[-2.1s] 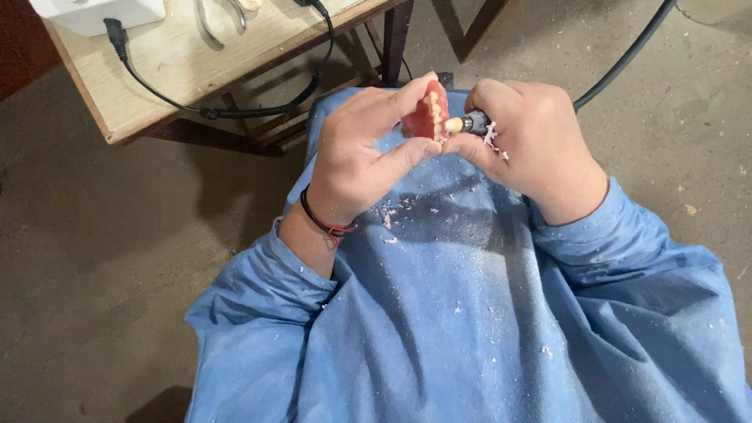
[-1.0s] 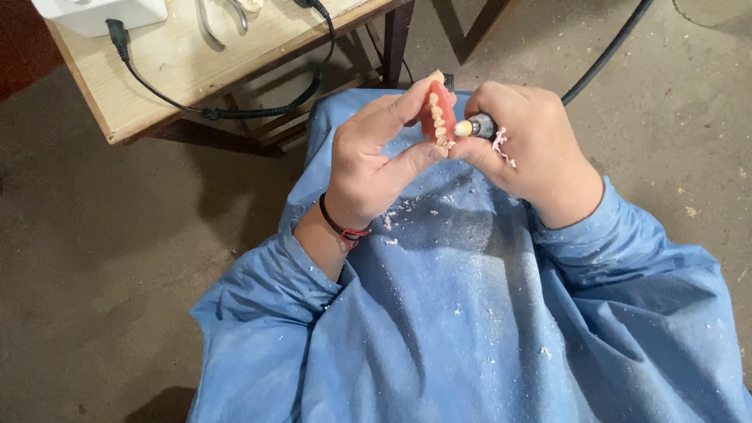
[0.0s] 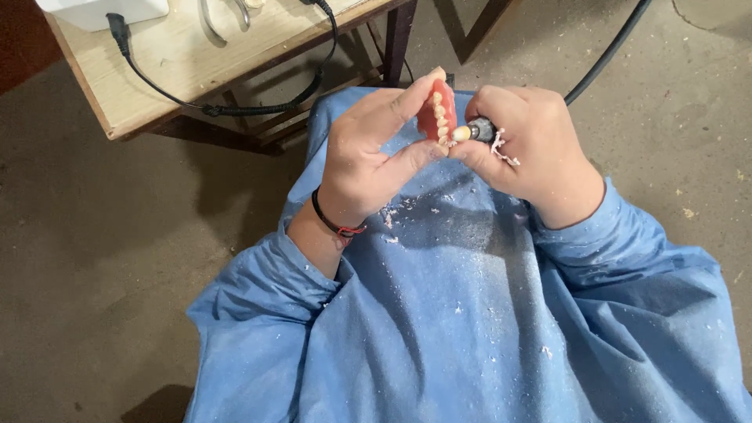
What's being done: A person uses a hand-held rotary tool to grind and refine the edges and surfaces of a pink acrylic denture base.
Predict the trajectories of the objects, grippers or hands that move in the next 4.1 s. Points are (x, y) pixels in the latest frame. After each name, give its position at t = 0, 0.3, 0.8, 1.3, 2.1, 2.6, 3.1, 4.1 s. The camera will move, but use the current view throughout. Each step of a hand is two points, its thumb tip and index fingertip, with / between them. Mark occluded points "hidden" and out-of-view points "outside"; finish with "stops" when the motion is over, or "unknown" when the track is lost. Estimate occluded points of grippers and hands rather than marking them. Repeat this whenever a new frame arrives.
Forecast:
pink acrylic denture with teeth: (438, 114) (442, 120) (447, 135) (448, 138) (442, 124) (442, 123) (437, 118) (435, 117)
rotary tool with thick black hose and cream bit: (479, 130) (485, 118) (492, 117) (491, 123) (491, 132) (487, 133) (482, 139) (478, 140)
left hand: (446, 140)/(435, 79) (453, 146)/(444, 82) (449, 157)/(452, 100) (449, 160)/(453, 101) (448, 153)/(439, 87) (446, 149)/(436, 87) (441, 142)/(432, 83) (437, 141)/(428, 85)
right hand: (453, 150)/(475, 124) (454, 150)/(479, 115) (453, 157)/(488, 118) (447, 157)/(480, 134) (450, 165)/(483, 129) (448, 165)/(483, 131) (442, 156)/(480, 134) (440, 154)/(486, 131)

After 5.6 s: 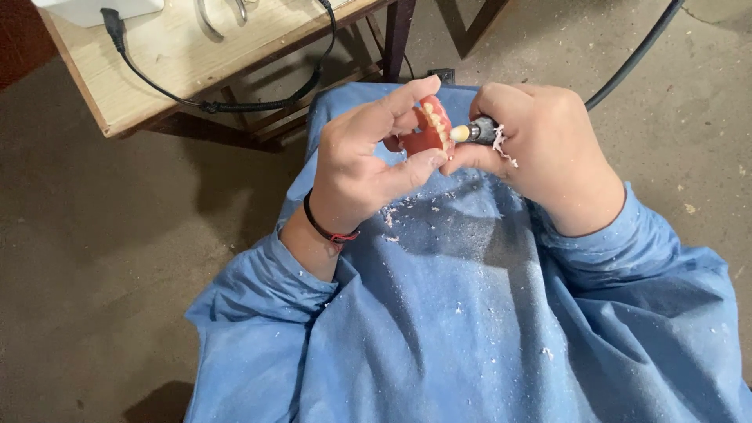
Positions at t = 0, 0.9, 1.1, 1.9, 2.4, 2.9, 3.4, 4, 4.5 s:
pink acrylic denture with teeth: (431, 128) (437, 120) (439, 125) (436, 140) (444, 150) (443, 149) (442, 163) (442, 151) (442, 146)
rotary tool with thick black hose and cream bit: (482, 132) (485, 130) (485, 127) (500, 134) (488, 144) (485, 150) stops
left hand: (437, 152)/(429, 87) (442, 146)/(434, 77) (446, 153)/(438, 77) (435, 141)/(439, 111) (445, 155)/(451, 129) (445, 157)/(447, 132) (441, 178)/(450, 147) (446, 159)/(449, 133) (443, 151)/(449, 131)
right hand: (443, 168)/(485, 125) (447, 163)/(483, 121) (449, 164)/(478, 126) (474, 173)/(488, 135) (468, 185)/(475, 142) (465, 188)/(473, 146) (469, 200)/(464, 155) (461, 195)/(479, 148) (459, 192)/(476, 145)

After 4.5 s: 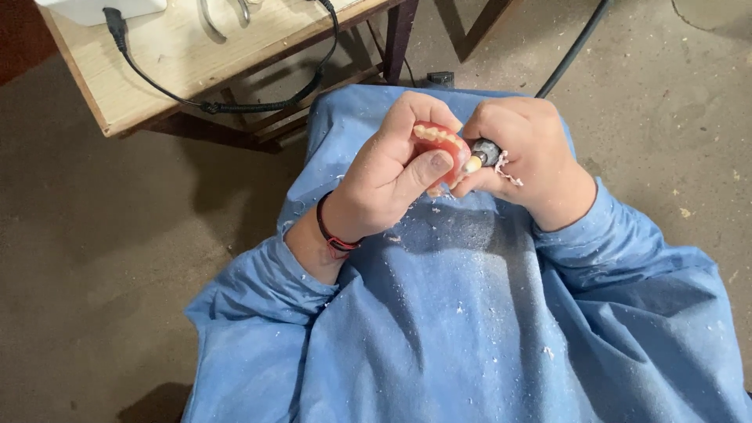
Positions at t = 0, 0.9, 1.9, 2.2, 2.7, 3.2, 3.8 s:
pink acrylic denture with teeth: (444, 148) (447, 148) (438, 151) (439, 163) (444, 175) (440, 166) (445, 163)
rotary tool with thick black hose and cream bit: (484, 153) (487, 151) (497, 140) (495, 146) (478, 164) (494, 148) (492, 164)
left hand: (445, 153)/(451, 133) (453, 150)/(454, 131) (449, 154)/(462, 114) (443, 162)/(454, 136) (440, 163)/(448, 152) (433, 157)/(445, 142) (448, 167)/(448, 135)
right hand: (460, 193)/(477, 148) (458, 193)/(482, 146) (469, 180)/(492, 137) (471, 183)/(489, 142) (459, 208)/(467, 164) (464, 197)/(474, 152) (458, 210)/(477, 167)

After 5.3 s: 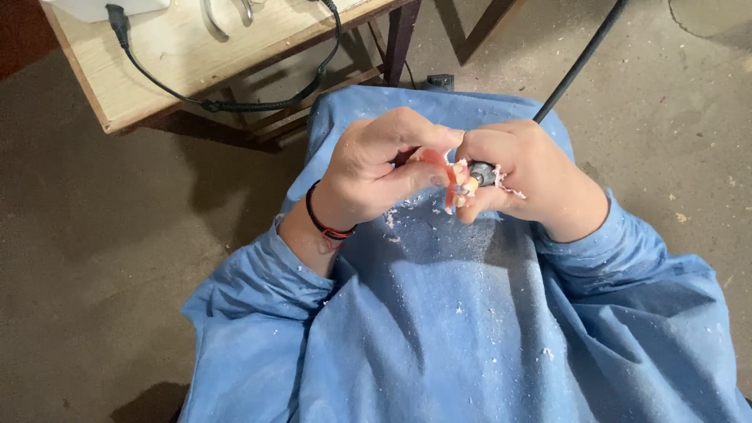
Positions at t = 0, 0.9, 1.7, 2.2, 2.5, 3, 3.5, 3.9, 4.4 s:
pink acrylic denture with teeth: (450, 175) (445, 178) (448, 174) (452, 172) (453, 167) (449, 155) (448, 156) (445, 171) (446, 173)
rotary tool with thick black hose and cream bit: (482, 175) (479, 177) (489, 174) (490, 173) (493, 170) (494, 165) (491, 160) (483, 179) (481, 178)
left hand: (449, 172)/(461, 147) (444, 175)/(454, 149) (456, 183)/(452, 150) (457, 183)/(457, 150) (456, 176)/(453, 148) (456, 162)/(451, 140) (451, 162)/(445, 140) (449, 169)/(447, 143) (448, 178)/(450, 149)
right hand: (462, 222)/(460, 171) (462, 229)/(462, 174) (466, 224)/(472, 177) (469, 225)/(472, 173) (466, 216)/(475, 170) (463, 205)/(476, 165) (463, 202)/(474, 162) (461, 227)/(465, 181) (462, 224)/(464, 182)

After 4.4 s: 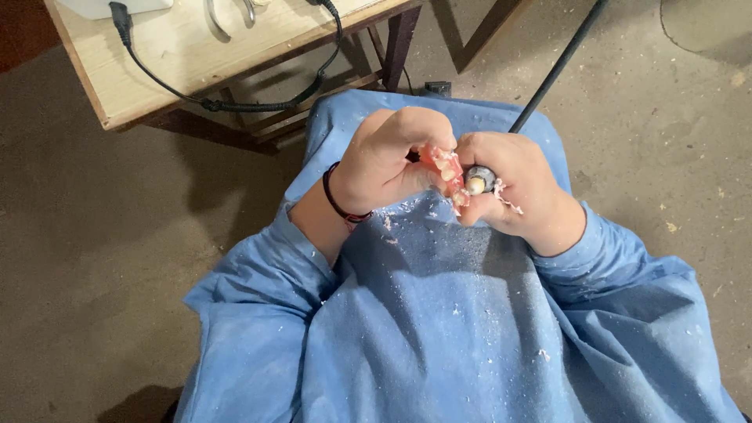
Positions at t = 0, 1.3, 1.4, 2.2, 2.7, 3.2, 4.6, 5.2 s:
pink acrylic denture with teeth: (447, 173) (429, 153) (428, 152) (420, 140) (373, 106) (272, 48) (260, 33) (256, 24)
rotary tool with thick black hose and cream bit: (479, 180) (487, 156) (485, 157) (501, 82) (503, 54) (490, 41) hidden hidden
gray micromotor handpiece with coiled cord: hidden hidden hidden outside outside outside (383, 42) (368, 141)
gray metal bur: hidden hidden hidden hidden hidden hidden outside (273, 87)
left hand: (448, 178)/(450, 149) (440, 153)/(422, 149) (439, 155)/(418, 149) (414, 136)/(409, 123) (365, 102)/(371, 100) (288, 51)/(264, 55) (271, 39)/(248, 25) (378, 79)/(410, 74)
right hand: (461, 223)/(463, 183) (449, 186)/(492, 149) (448, 183)/(491, 148) (459, 91)/(521, 87) (481, 50)/(483, 41) (460, 46)/(468, 41) (336, 44)/(328, 7) (366, 152)/(378, 132)

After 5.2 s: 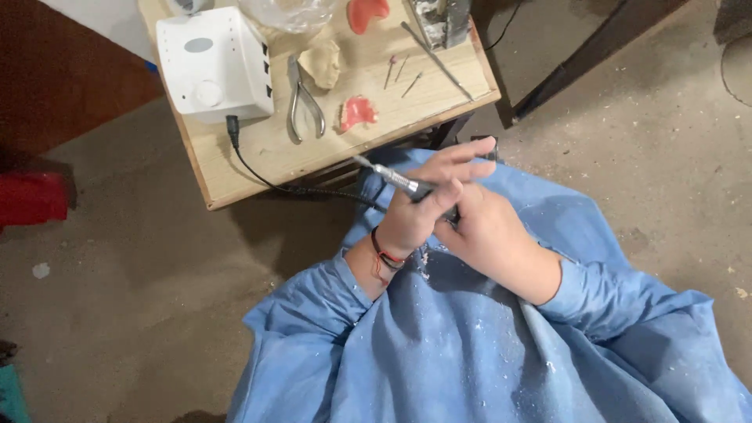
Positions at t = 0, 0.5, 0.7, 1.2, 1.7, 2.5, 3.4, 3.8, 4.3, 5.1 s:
pink acrylic denture with teeth: (357, 113) (357, 113) (357, 113) (357, 113) (357, 113) (357, 113) (357, 113) (357, 113) (398, 125) (516, 251)
gray micromotor handpiece with coiled cord: (423, 193) (459, 198) (465, 185) (485, 176) (493, 179) (481, 200) (532, 181) (534, 185) (523, 193) hidden
gray metal bur: (364, 162) (434, 158) (405, 63) (393, 50) (391, 52) (388, 56) (388, 56) (388, 56) (388, 56) hidden
pink-tipped grinding bur: (389, 72) (389, 72) (389, 72) (389, 72) (402, 100) (442, 187) (535, 134) (547, 142) (529, 155) (516, 259)
left hand: (464, 180)/(488, 173) (444, 163)/(462, 159) (411, 80)/(435, 95) (392, 58)/(380, 73) (407, 59)/(415, 63) (453, 185)/(434, 185) (261, 83)/(220, 26) (383, 108)/(337, 87) (416, 140)/(408, 111) (522, 273)/(531, 222)
right hand: (434, 218)/(447, 203) (453, 240)/(460, 225) (456, 223)/(476, 216) (470, 212)/(491, 206) (475, 210)/(487, 208) (458, 230)/(459, 203) (502, 196)/(504, 192) (509, 195)/(507, 192) (506, 202)/(498, 173) (525, 266)/(509, 258)

